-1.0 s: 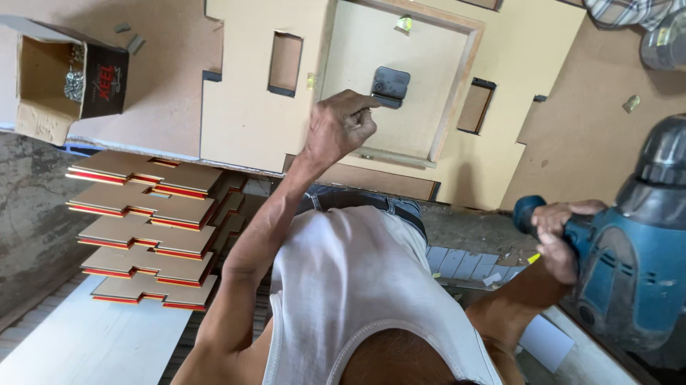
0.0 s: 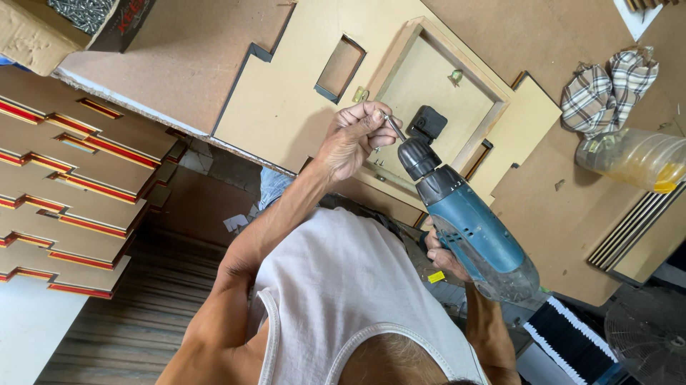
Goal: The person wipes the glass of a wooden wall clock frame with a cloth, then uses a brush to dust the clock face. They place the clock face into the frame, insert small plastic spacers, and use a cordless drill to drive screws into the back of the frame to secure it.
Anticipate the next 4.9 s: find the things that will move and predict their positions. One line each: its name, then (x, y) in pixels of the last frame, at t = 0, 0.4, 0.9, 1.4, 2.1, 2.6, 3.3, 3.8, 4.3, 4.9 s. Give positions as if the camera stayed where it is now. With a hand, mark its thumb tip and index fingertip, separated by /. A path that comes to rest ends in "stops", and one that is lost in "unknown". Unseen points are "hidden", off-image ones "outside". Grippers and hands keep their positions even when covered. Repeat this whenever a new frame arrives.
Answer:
teal cordless drill: (472, 227) (470, 227) (505, 225) (497, 193) (480, 179) (462, 176) (462, 175) (463, 174) (466, 163) (497, 184)
small silver screw: (386, 117) (387, 119) (395, 116) (389, 104) (381, 98) (380, 107) (382, 107) (381, 109) hidden hidden
left hand: (376, 112)/(388, 113) (380, 116)/(389, 117) (391, 121)/(400, 112) (357, 119)/(364, 102) (381, 140)/(364, 101) (373, 145)/(369, 102) (376, 149)/(369, 101) (378, 147)/(370, 101) (381, 154)/(373, 114) (384, 129)/(371, 99)
right hand: (426, 253)/(429, 221) (447, 253)/(436, 222) (486, 266)/(479, 233) (480, 233)/(468, 219) (456, 222)/(456, 207) (436, 220)/(445, 217) (433, 218)/(447, 221) (439, 212)/(448, 208) (455, 200)/(458, 189) (477, 219)/(458, 208)

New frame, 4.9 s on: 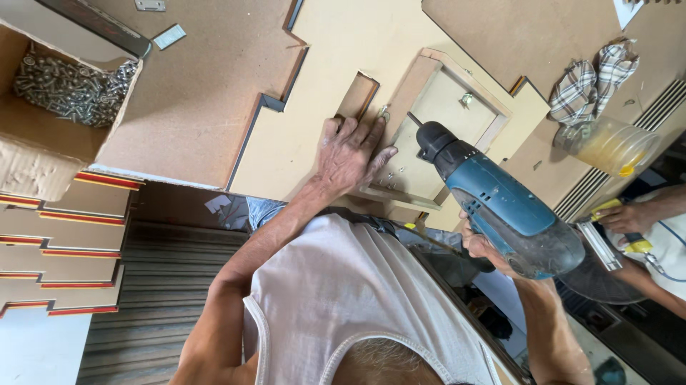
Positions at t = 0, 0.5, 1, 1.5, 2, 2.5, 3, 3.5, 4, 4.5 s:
teal cordless drill: (502, 203) (488, 235) (483, 240) (480, 241) (451, 229) (457, 231) (458, 232) (478, 231) (515, 255) (502, 256)
small silver screw: hidden hidden hidden hidden hidden (412, 143) (413, 145) (420, 151) (415, 155) (424, 156)
left hand: (394, 151)/(380, 118) (365, 97)/(378, 89) (362, 80)/(364, 75) (369, 62)/(367, 62) (387, 121)/(394, 122) (406, 142)/(415, 139) (408, 143)/(416, 142) (416, 149)/(422, 148) (411, 156)/(416, 153) (419, 157)/(426, 152)
right hand: (484, 237)/(464, 221) (452, 260)/(457, 237) (444, 272)/(451, 241) (445, 271)/(447, 241) (459, 241)/(424, 231) (466, 242)/(428, 237) (467, 242)/(429, 233) (449, 263)/(446, 237) (476, 291)/(470, 253) (470, 287)/(461, 251)

